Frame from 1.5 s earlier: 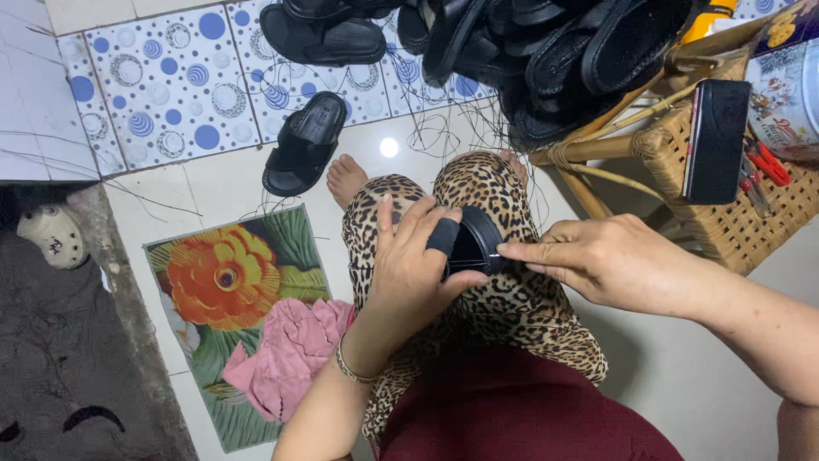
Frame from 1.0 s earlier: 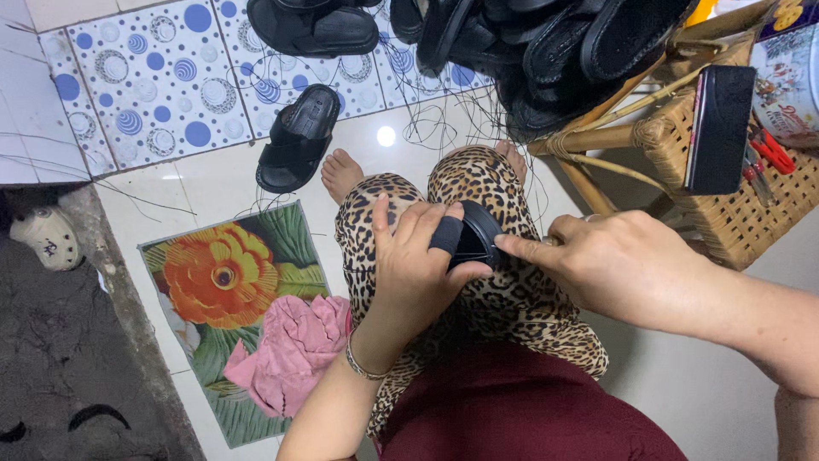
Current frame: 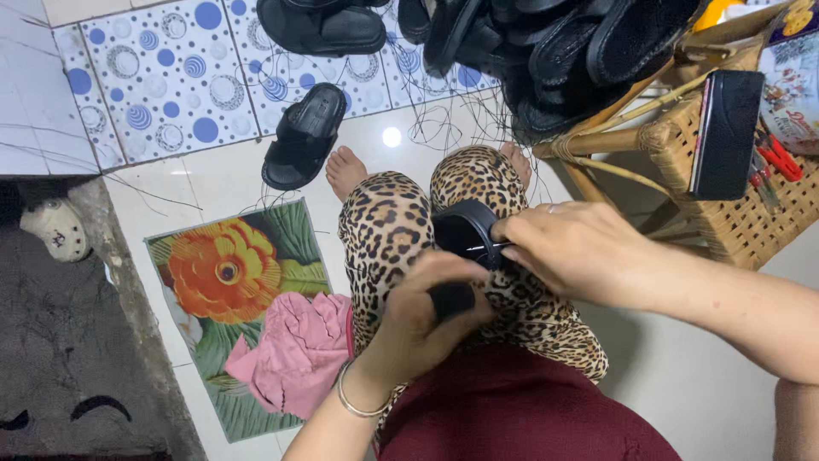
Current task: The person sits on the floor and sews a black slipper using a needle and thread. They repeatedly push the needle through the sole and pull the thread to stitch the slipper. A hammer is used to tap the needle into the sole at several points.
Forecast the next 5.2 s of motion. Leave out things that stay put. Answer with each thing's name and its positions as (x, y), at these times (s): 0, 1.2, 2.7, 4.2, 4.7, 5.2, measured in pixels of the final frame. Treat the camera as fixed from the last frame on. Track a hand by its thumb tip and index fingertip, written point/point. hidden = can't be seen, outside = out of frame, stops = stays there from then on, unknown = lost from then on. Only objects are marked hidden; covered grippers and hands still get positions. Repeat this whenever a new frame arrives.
black slipper: (466, 233) (468, 249) (463, 253) (463, 253) (463, 253) (464, 239)
wooden-handled needle awl: (504, 243) (595, 287) hidden (550, 309) (528, 254) (541, 244)
thin black thread: hidden (463, 262) (552, 231) hidden (375, 263) hidden
left hand: (488, 316)/(483, 284) (447, 257)/(443, 223) (310, 270)/(309, 268) (466, 269)/(467, 259) (277, 268)/(266, 273) (487, 278)/(450, 228)
right hand: (509, 259)/(510, 242) (600, 258)/(604, 282) unknown

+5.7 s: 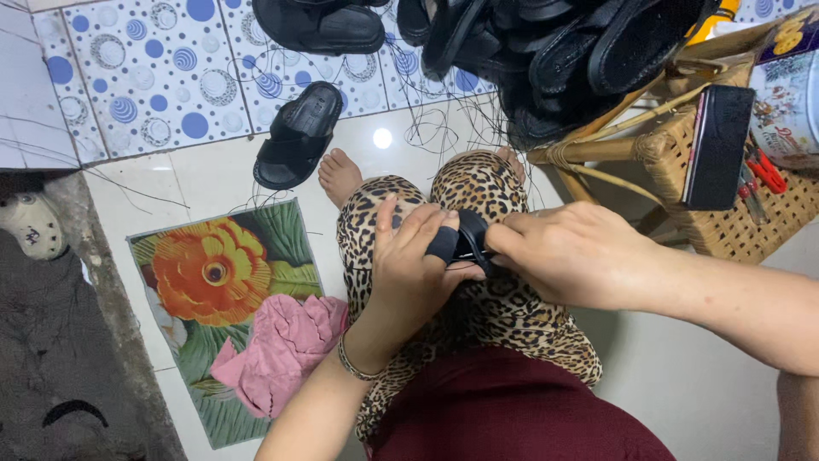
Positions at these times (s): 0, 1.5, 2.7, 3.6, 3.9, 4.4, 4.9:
black slipper: (468, 238) (480, 257) (472, 252) (472, 252) (476, 254) (469, 246) (469, 249)
wooden-handled needle awl: (496, 254) (590, 232) (518, 297) (560, 244) (556, 267) (534, 264) (557, 299)
thin black thread: hidden (543, 258) (454, 286) (513, 257) hidden hidden hidden
left hand: (492, 278)/(458, 224) (465, 265)/(456, 217) (455, 313)/(444, 269) (481, 318)/(460, 325) (475, 287)/(466, 254) (463, 259)/(449, 304) (482, 287)/(477, 287)
right hand: (512, 266)/(512, 253) (571, 261)/(546, 238) (484, 297)/(472, 285) (535, 253)/(525, 227) (512, 276)/(543, 285) (489, 245)/(524, 278) (503, 295)/(506, 289)

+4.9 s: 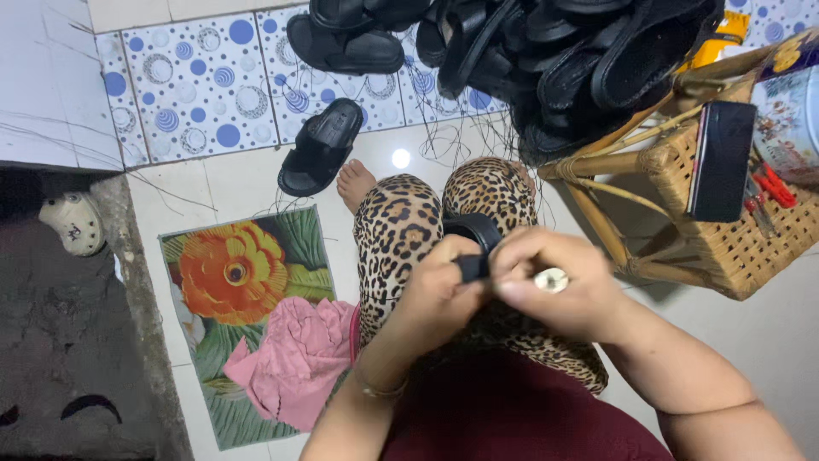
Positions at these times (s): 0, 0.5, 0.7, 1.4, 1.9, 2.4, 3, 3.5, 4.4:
black slipper: (471, 238) (477, 254) (471, 243) (492, 254) (501, 252) (499, 246) (513, 252) stops
wooden-handled needle awl: (549, 279) (525, 262) (553, 284) (584, 284) (575, 278) (539, 277) (600, 289) stops
thin black thread: hidden (385, 252) (480, 282) (481, 287) hidden hidden hidden hidden hidden
left hand: (482, 274)/(477, 274) (304, 282)/(294, 277) (451, 296)/(428, 266) (441, 289)/(419, 265) (518, 305)/(490, 238) (530, 305)/(498, 239) (532, 310)/(512, 239) (530, 311)/(510, 242) (530, 314)/(502, 247)
right hand: (499, 274)/(503, 270) (496, 264)/(486, 217) (516, 269)/(519, 232) (574, 306)/(541, 283) (588, 299)/(537, 280) (573, 298)/(548, 284) (544, 306)/(544, 291) (595, 340)/(586, 331) outside

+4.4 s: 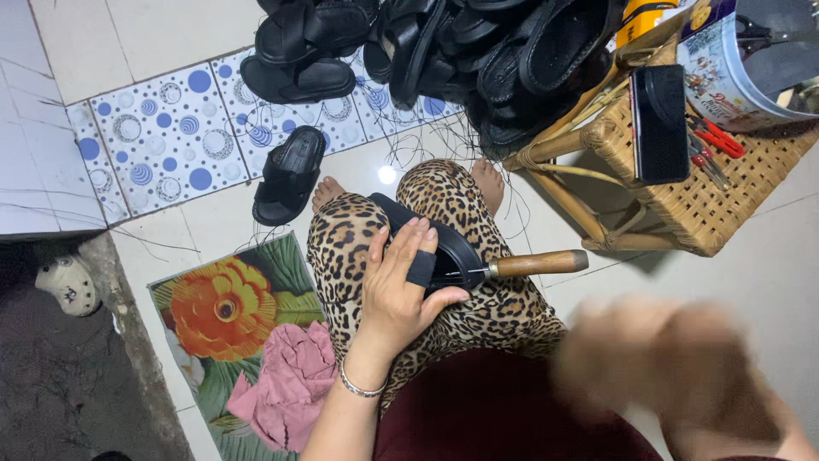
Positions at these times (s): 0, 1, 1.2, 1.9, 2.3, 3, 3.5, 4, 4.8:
wooden-handled needle awl: (530, 265) (530, 265) (530, 265) (530, 265) (530, 265) (530, 265) (530, 265) (486, 269) (593, 260)
left hand: (472, 302)/(434, 241) (474, 303)/(436, 243) (473, 303)/(437, 243) (473, 304)/(438, 245) (471, 304)/(435, 245) (469, 304)/(434, 247) (459, 295)/(446, 288) (434, 296)/(436, 282) (427, 280)/(425, 252)
right hand: (784, 391)/(751, 412) (737, 212)/(734, 201) (726, 226)/(723, 207) (725, 231)/(706, 238) (738, 232)/(708, 231) (729, 232)/(710, 237) (568, 265)/(570, 256) (486, 299)/(482, 273) (574, 292)/(542, 244)

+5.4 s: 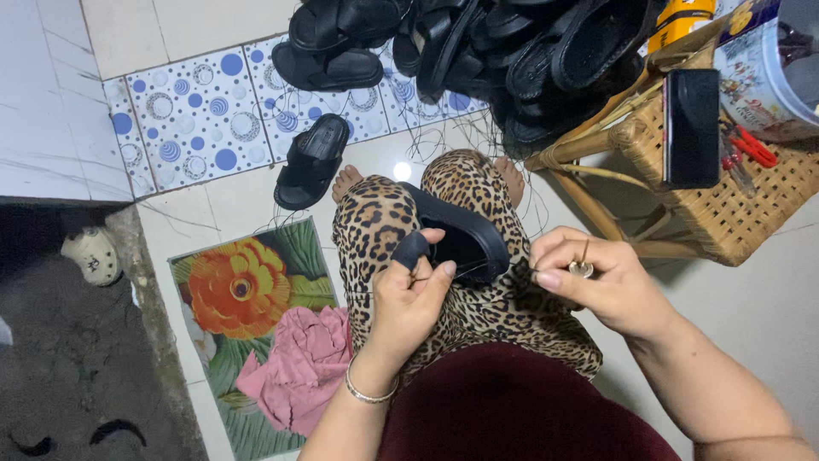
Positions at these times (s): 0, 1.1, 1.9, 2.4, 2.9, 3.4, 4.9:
black slipper: (461, 236) (461, 236) (445, 223) (440, 220) (440, 220) (444, 224) (438, 215)
wooden-handled needle awl: (581, 265) hidden (519, 250) (518, 267) (527, 246) (534, 239) (485, 239)
thin black thread: (479, 268) (544, 237) hidden hidden (381, 279) hidden hidden
left hand: (447, 269)/(442, 240) (318, 268)/(316, 257) (459, 256)/(428, 287) (473, 264)/(459, 250) (276, 277)/(266, 294) (473, 276)/(440, 219) (478, 265)/(443, 212)
right hand: (540, 286)/(538, 289) (719, 181)/(722, 164) (475, 242)/(509, 267) (472, 264)/(491, 274) (538, 270)/(500, 248) (543, 263)/(494, 249) (500, 253)/(507, 239)

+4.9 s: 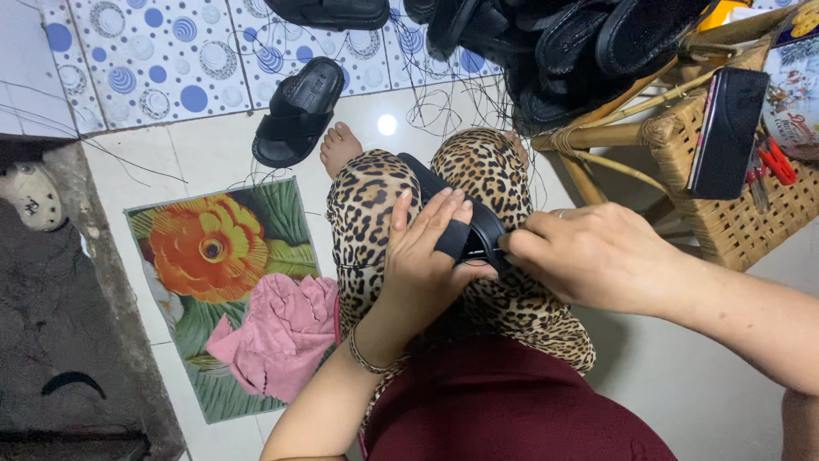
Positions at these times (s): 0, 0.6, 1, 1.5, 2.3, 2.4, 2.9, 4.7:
black slipper: (468, 223) (469, 236) (473, 231) (476, 244) (469, 238) stops
wooden-handled needle awl: (509, 247) (523, 255) (540, 262) (646, 271) (515, 299) hidden hidden (600, 231)
thin black thread: hidden (381, 284) (376, 281) (566, 270) (465, 294) (467, 287) (561, 247) (373, 271)
left hand: (504, 280)/(469, 214) (491, 317)/(498, 307) (470, 299)/(485, 288) (453, 257)/(451, 210) (460, 321)/(453, 319) (406, 299)/(418, 291) (304, 265)/(294, 239) (271, 272)/(262, 286)
right hand: (525, 265)/(536, 252) (527, 272)/(534, 260) (564, 288)/(523, 270) (625, 294)/(588, 240) (494, 303)/(483, 299) (522, 273)/(520, 278) (778, 167)/(793, 163) (586, 254)/(572, 191)

